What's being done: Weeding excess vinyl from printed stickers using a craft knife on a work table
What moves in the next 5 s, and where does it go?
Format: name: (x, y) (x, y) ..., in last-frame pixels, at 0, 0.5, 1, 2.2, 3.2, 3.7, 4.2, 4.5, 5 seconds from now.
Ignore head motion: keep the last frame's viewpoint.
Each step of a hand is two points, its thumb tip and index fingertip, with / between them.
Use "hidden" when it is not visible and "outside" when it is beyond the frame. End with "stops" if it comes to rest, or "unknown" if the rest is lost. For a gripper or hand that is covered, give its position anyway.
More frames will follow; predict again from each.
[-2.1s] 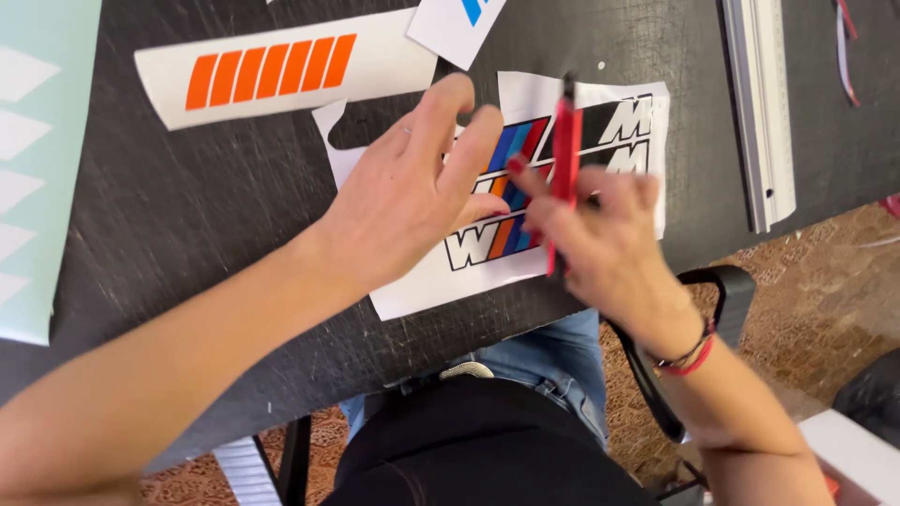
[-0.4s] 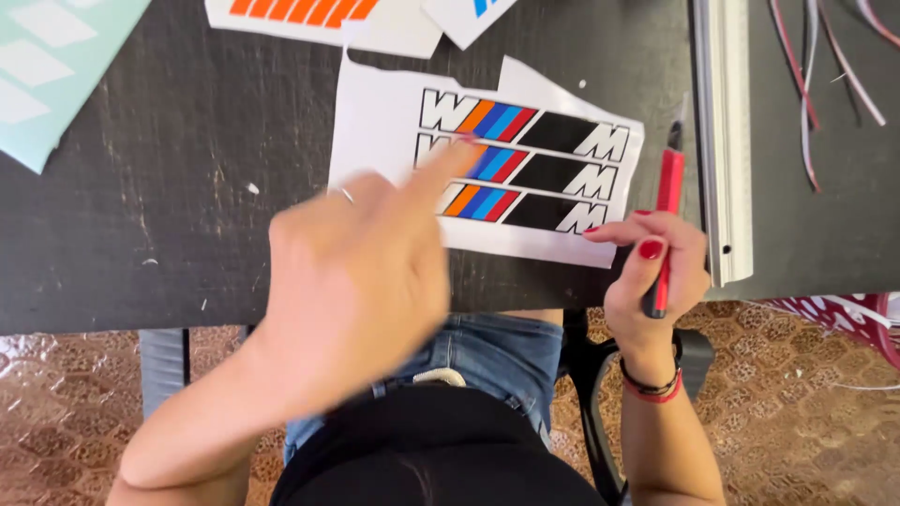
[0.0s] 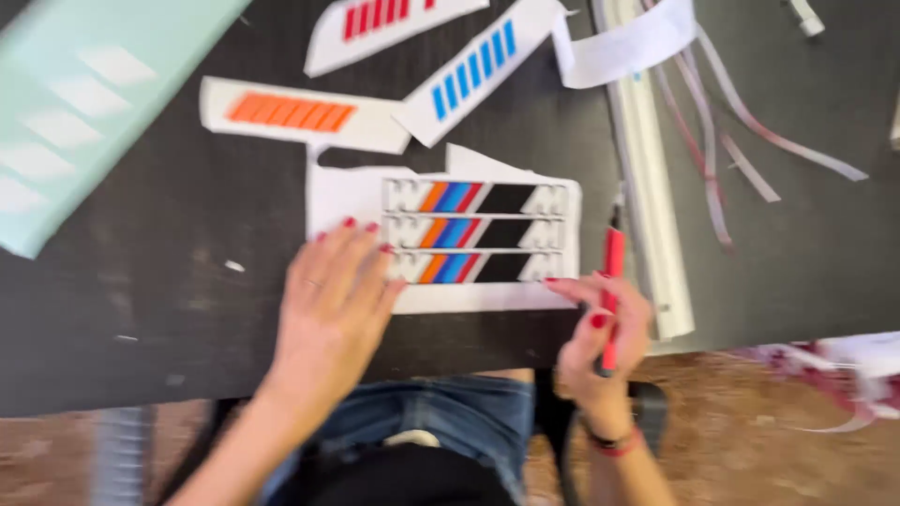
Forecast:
red and black craft knife: (613, 278) (604, 283) (576, 276) (652, 256) (695, 128) (447, 147) (439, 157) (441, 155) (433, 159)
white sheet with three M logo stickers: (450, 233) (439, 238) (503, 280) (485, 255) (480, 246) stops
left hand: (396, 276)/(384, 259) (394, 271)/(389, 252) (475, 398)/(473, 368) (390, 299)/(382, 272) (314, 120)/(322, 123) (357, 163)/(319, 113) (360, 163)/(328, 112) (366, 161)/(327, 111) (372, 165)/(328, 111)
right hand: (599, 318)/(584, 287) (599, 311)/(578, 287) (559, 288)/(547, 261) (639, 311)/(612, 274) (683, 99)/(650, 94) (456, 153)/(452, 151) (449, 159)/(449, 163) (451, 157)/(450, 162) (444, 159)/(444, 166)

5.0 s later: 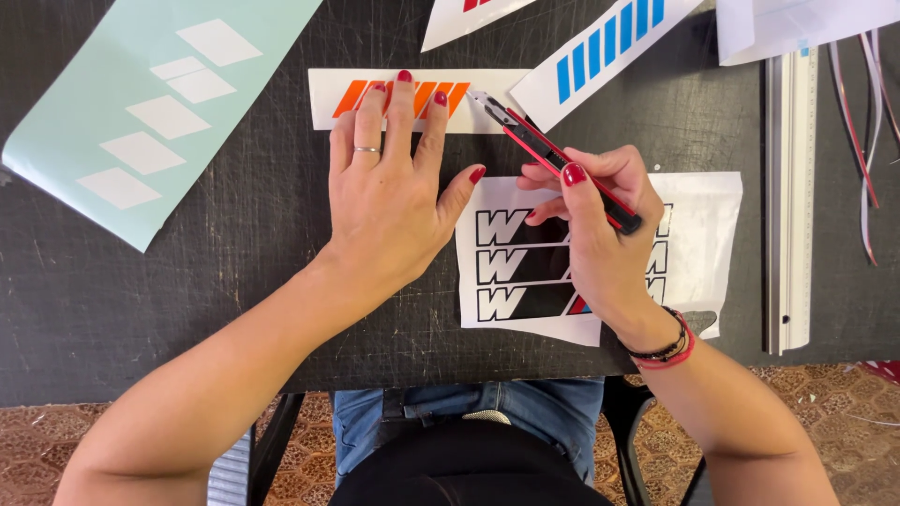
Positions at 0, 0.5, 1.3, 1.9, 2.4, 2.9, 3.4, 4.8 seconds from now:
red and black craft knife: (560, 162) (558, 164) (566, 151) (583, 145) (651, 276) (627, 267) stops
small orange vinyl stripe: (456, 98) (456, 98) (460, 91) (462, 82) (566, 231) (532, 221) stops
left hand: (481, 161)/(438, 99) (396, 95)/(451, 79) (435, 96)/(452, 95) (461, 129)/(424, 30) (504, 276)/(474, 229) (499, 261)/(466, 232) stops
right hand: (575, 165)/(571, 171) (574, 168)/(571, 171) (577, 152)/(570, 151) (603, 150)/(597, 140) (693, 300)/(677, 287) (655, 280)/(645, 280) stops

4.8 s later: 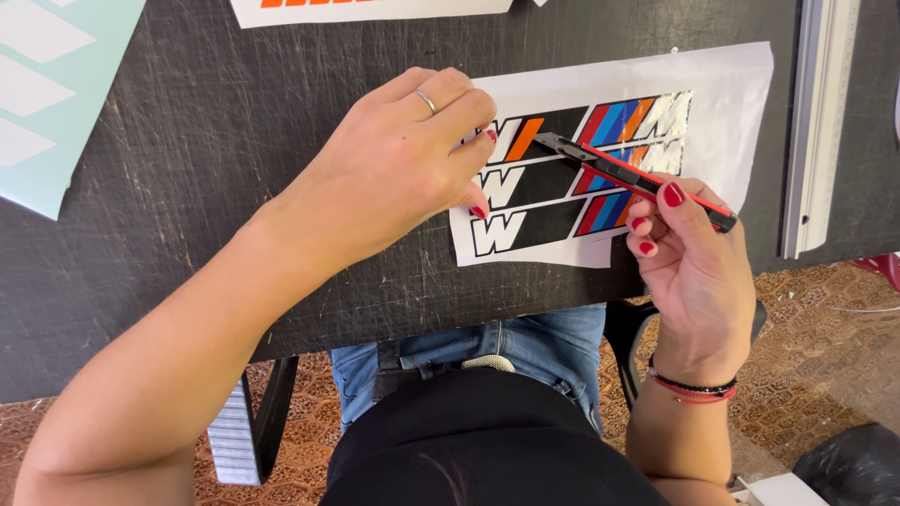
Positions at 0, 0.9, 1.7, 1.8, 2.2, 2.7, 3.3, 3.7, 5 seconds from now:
red and black craft knife: (637, 180) (635, 176) (635, 176) (635, 176) (634, 176) (634, 177) (635, 178) (635, 177) (672, 145)
left hand: (497, 185)/(458, 153) (495, 183)/(456, 151) (495, 187)/(460, 151) (494, 185)/(459, 151) (493, 184)/(458, 152) (492, 199)/(476, 141) (497, 220)/(493, 140) (506, 215)/(489, 142) (491, 181)/(484, 174)
right hand: (668, 189)/(655, 190) (666, 187)/(655, 188) (664, 186)/(652, 185) (663, 186)/(652, 185) (663, 187)/(650, 185) (662, 187)/(650, 184) (660, 188)/(650, 188) (666, 187)/(656, 182) (712, 181)/(693, 171)

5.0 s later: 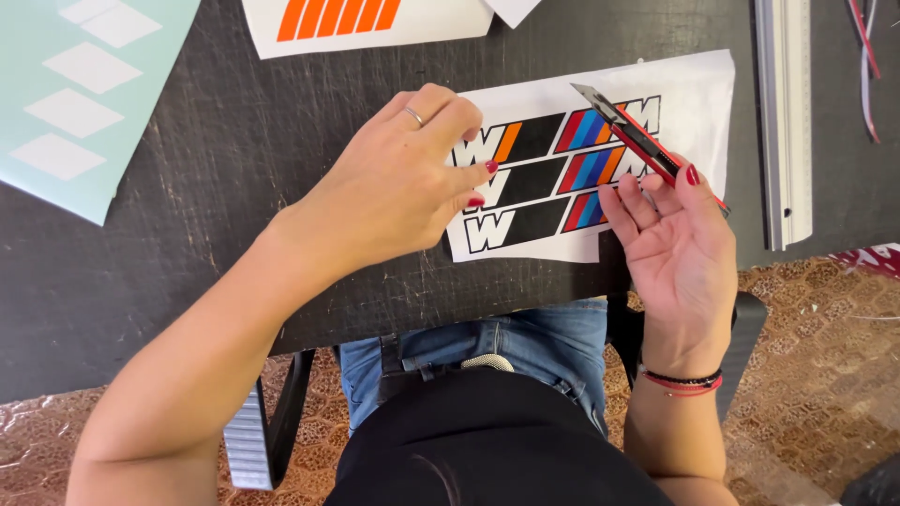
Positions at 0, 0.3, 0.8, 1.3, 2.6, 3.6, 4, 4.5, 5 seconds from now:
red and black craft knife: (647, 145) (647, 146) (729, 145) (798, 175) (566, 119) (582, 113) (573, 119) (580, 116) (579, 114)
white backing strip with dark blue stripes: hidden hidden hidden outside (416, 126) (428, 117) (434, 114) stops
left hand: (480, 181)/(474, 175) (475, 163)/(457, 173) (502, 150)/(478, 158) outside (391, 98)/(432, 95) (438, 120)/(407, 128) (451, 115)/(405, 136) (449, 115)/(416, 119) (448, 114)/(418, 117)
right hand: (686, 175)/(668, 167) (691, 176)/(668, 170) (768, 179)/(748, 180) (843, 226)/(828, 219) (615, 115)/(570, 140) (626, 109)/(575, 137) (615, 113)/(558, 139) (619, 117)/(558, 136) (618, 116)/(562, 131)

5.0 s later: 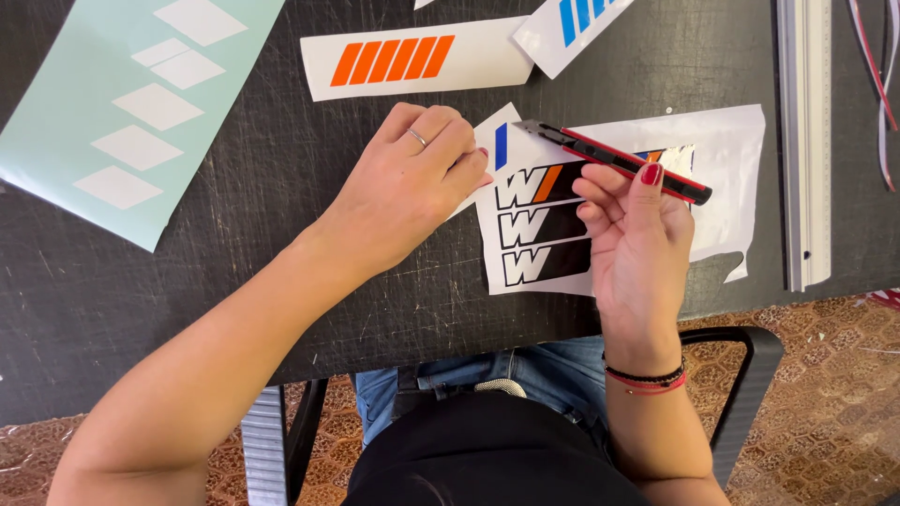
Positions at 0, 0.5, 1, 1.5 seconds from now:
left hand: (491, 157)/(464, 160) (490, 157)/(461, 162) (487, 174)/(494, 121) (486, 171)/(494, 125)

